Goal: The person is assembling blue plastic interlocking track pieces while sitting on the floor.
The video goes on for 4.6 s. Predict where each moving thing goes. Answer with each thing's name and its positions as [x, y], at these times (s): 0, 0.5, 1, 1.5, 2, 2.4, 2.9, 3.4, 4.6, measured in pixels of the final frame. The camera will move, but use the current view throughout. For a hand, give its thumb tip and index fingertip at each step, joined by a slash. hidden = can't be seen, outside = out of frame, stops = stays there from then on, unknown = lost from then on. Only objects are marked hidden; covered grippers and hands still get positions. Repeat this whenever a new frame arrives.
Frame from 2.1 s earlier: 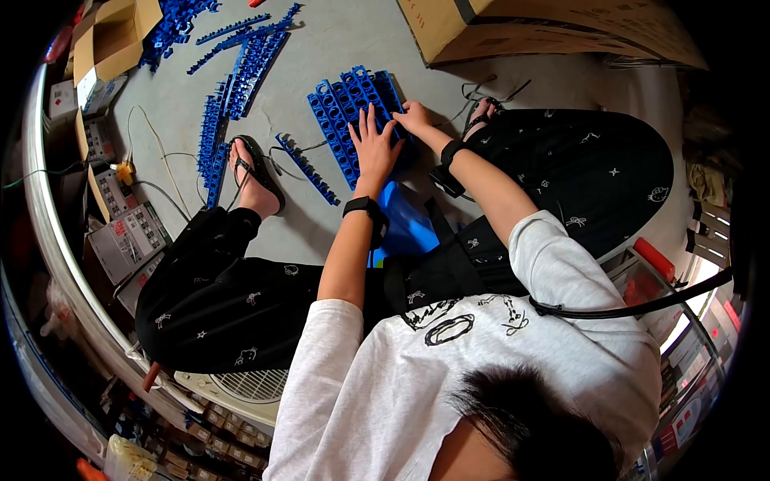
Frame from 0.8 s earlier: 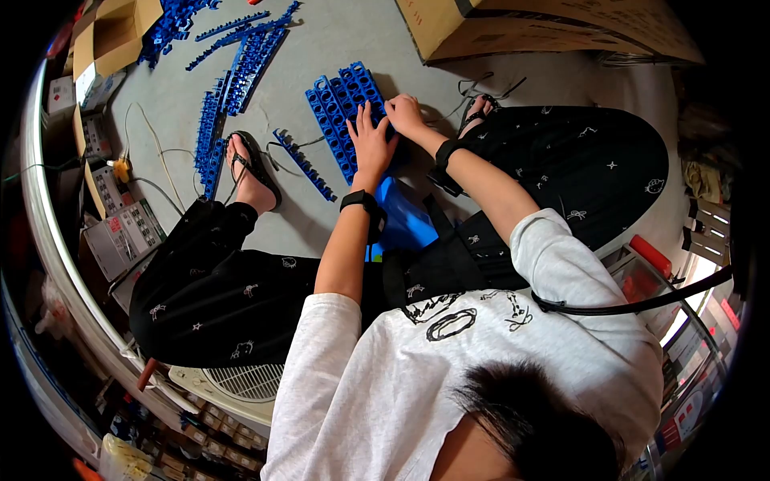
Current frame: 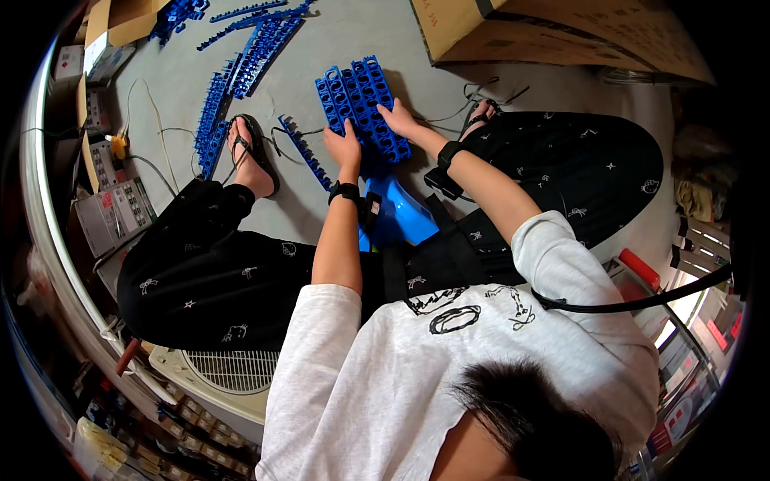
blue toothed plastic strip: [304, 153] [304, 153] [304, 153] [304, 150] [305, 135] [297, 105] [298, 101] [305, 102] [295, 60]
left hand: [347, 116]/[329, 121] [339, 122]/[329, 127] [335, 121]/[334, 127] [316, 160]/[302, 168] [320, 144]/[308, 147] [307, 111]/[297, 114] [300, 126]/[285, 119] [300, 145]/[285, 140] [299, 124]/[282, 119]
right hand: [376, 102]/[398, 94] [380, 108]/[404, 95] [373, 111]/[398, 102] [378, 104]/[402, 102] [383, 95]/[405, 94] [403, 88]/[417, 88] [431, 121]/[437, 115] [422, 106]/[429, 102] [434, 99]/[438, 96]

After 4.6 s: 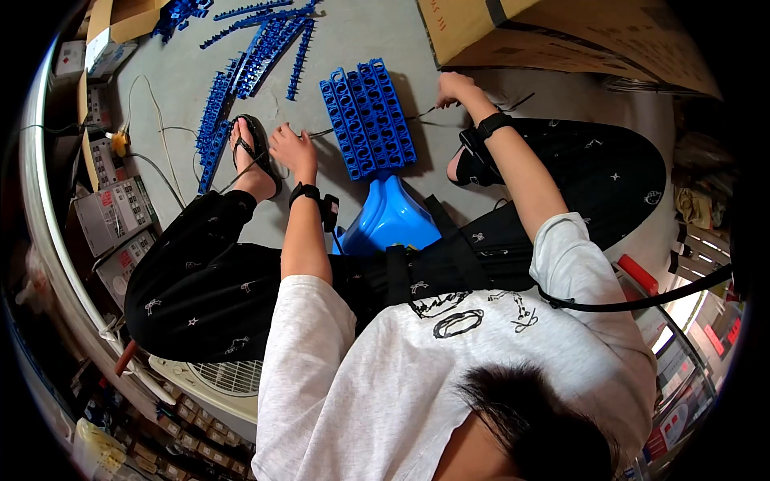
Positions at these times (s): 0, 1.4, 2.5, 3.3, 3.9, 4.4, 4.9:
blue toothed plastic strip: [300, 60] [300, 60] [300, 60] [300, 60] [300, 60] [294, 53] [292, 76]
thin black cord: [322, 132] [287, 138] [293, 126] [327, 130] [315, 133] stops
left hand: [303, 126]/[286, 121] [348, 115]/[345, 125] [364, 114]/[356, 109] [346, 109]/[327, 115] [250, 126]/[235, 131] [292, 80]/[288, 69] [293, 94]/[282, 98]
right hand: [440, 103]/[443, 100] [393, 92]/[403, 89] [372, 95]/[385, 89] [381, 92]/[388, 85] [400, 58]/[408, 34] [303, 44]/[306, 31] [293, 45]/[282, 38]

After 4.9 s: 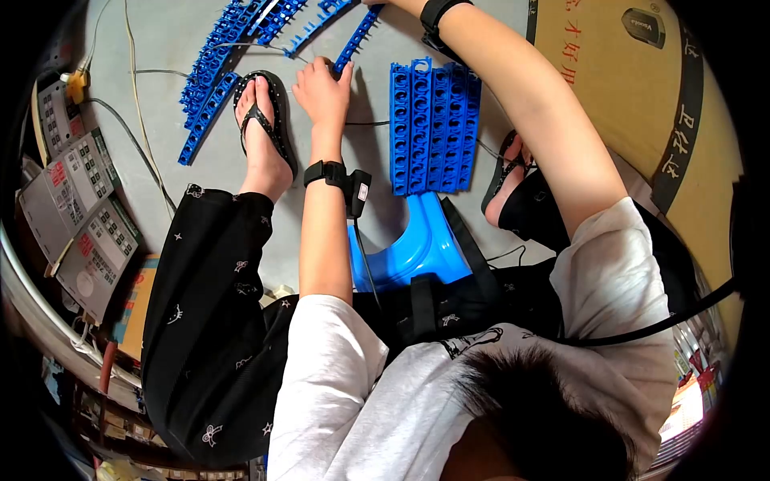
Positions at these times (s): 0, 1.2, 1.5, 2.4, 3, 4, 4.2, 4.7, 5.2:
blue toothed plastic strip: [356, 38] [369, 43] [413, 180] [436, 346] [403, 319] [401, 338] [391, 347] [401, 330] [417, 340]
blue perforated plastic strip: hidden [471, 39] [581, 128] [572, 265] [461, 284] [492, 294] [535, 260] [502, 281] [485, 277]
blue toothed plastic strip: [322, 20] [455, 56] [543, 134] [443, 277] [408, 248] [433, 271] [433, 278] [448, 269] hidden
left hand: [348, 64]/[329, 62] [335, 40]/[322, 41] [250, 87]/[247, 66] [324, 308]/[376, 291] [292, 294]/[349, 191] [385, 289]/[411, 214] [397, 285]/[426, 222] [429, 257]/[451, 208] [403, 283]/[448, 236]
right hand: outside [461, 83]/[481, 44] [533, 166]/[572, 112] [565, 293]/[576, 240] [447, 305]/[468, 269] [496, 324]/[481, 265] [513, 289]/[512, 238] [488, 312]/[490, 245] [463, 297]/[480, 247]

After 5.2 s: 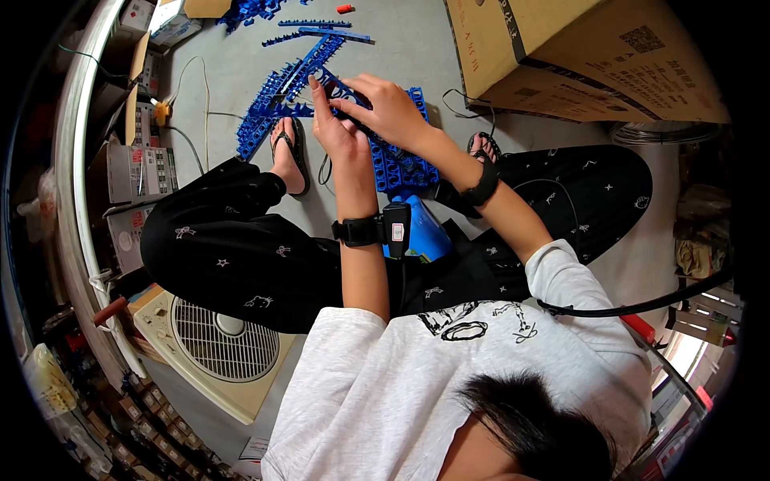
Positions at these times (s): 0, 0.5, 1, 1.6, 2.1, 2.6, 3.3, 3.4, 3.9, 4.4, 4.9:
blue toothed plastic strip: [315, 114] [318, 110] [311, 121] [291, 134] [321, 114] [325, 116] [314, 119] [318, 119] [331, 122] [339, 120] [343, 121]
blue perforated plastic strip: [361, 102] [361, 103] [355, 112] [343, 123] [340, 99] [345, 102] [344, 113] [345, 114] [352, 113] [364, 103] [368, 104]
left hand: [307, 85]/[329, 79] [317, 79]/[336, 76] [301, 84]/[318, 80] [259, 108]/[281, 100] [322, 79]/[323, 76] [337, 80]/[342, 89] [313, 83]/[328, 84] [316, 83]/[329, 85] [334, 84]/[345, 90] [361, 91]/[360, 98] [369, 95]/[368, 110]
right hand: [341, 101]/[346, 82] [347, 98]/[358, 95] [347, 116]/[354, 92] [344, 141]/[350, 99] [344, 114]/[348, 87] [351, 115]/[355, 92] [347, 124]/[356, 103] [350, 126]/[360, 107] [351, 125]/[369, 110] [358, 112]/[379, 102] [363, 116]/[382, 103]

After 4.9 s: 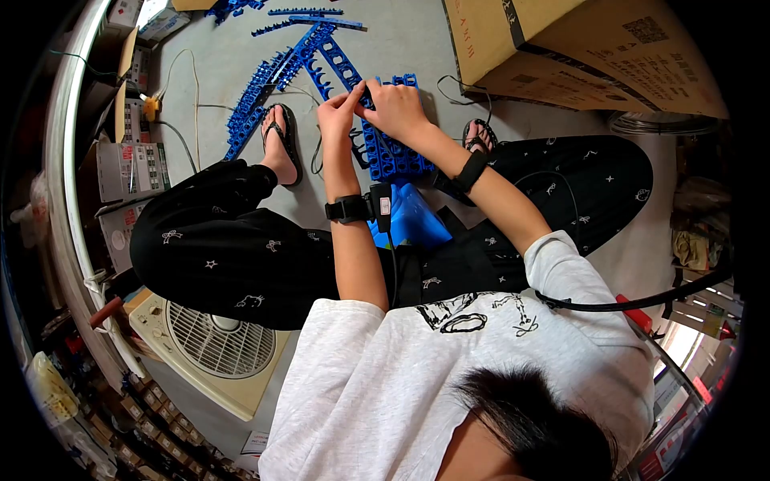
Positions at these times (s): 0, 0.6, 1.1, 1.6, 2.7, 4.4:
blue toothed plastic strip: [334, 109] [326, 110] [331, 108] [325, 115] [347, 132] [310, 106]
blue perforated plastic strip: [360, 91] [409, 109] [417, 121] [383, 113] [378, 114] hidden
left hand: [361, 81]/[360, 98] [347, 76]/[345, 86] [358, 81]/[354, 89] [343, 89]/[343, 96] [354, 125]/[362, 139] [314, 93]/[315, 99]
right hand: [355, 104]/[375, 90] [405, 106]/[423, 106] [415, 116]/[430, 116] [378, 115]/[394, 113] [357, 127]/[379, 127] [312, 59]/[305, 47]

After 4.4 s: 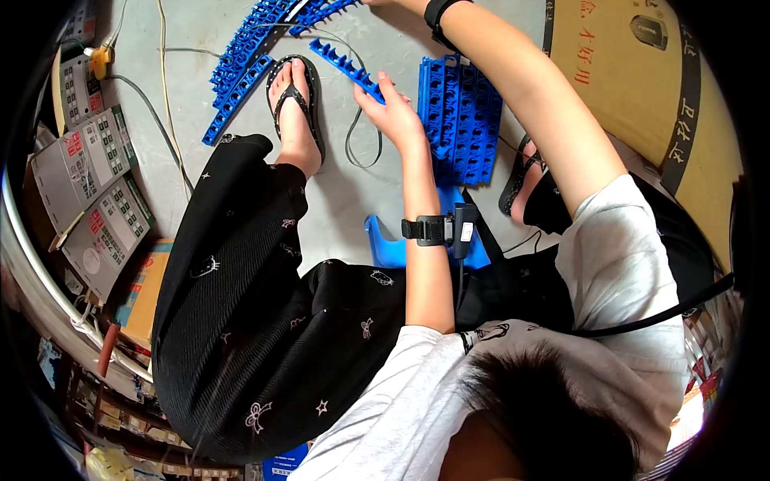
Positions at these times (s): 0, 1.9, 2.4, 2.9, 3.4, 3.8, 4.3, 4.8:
blue toothed plastic strip: [367, 87] [390, 131] [480, 155] [468, 162] [468, 157] [484, 159] [482, 160] [478, 162]
bunch of blue perforated strips: [331, 10] outside [551, 229] [536, 184] [543, 152] [547, 155] [533, 146] [508, 153]
left hand: [380, 72]/[373, 74] [385, 103]/[405, 113] [472, 143]/[508, 110] [509, 140]/[496, 127] [508, 133]/[495, 113] [530, 135]/[511, 129] [535, 139]/[514, 123] [522, 140]/[510, 130]

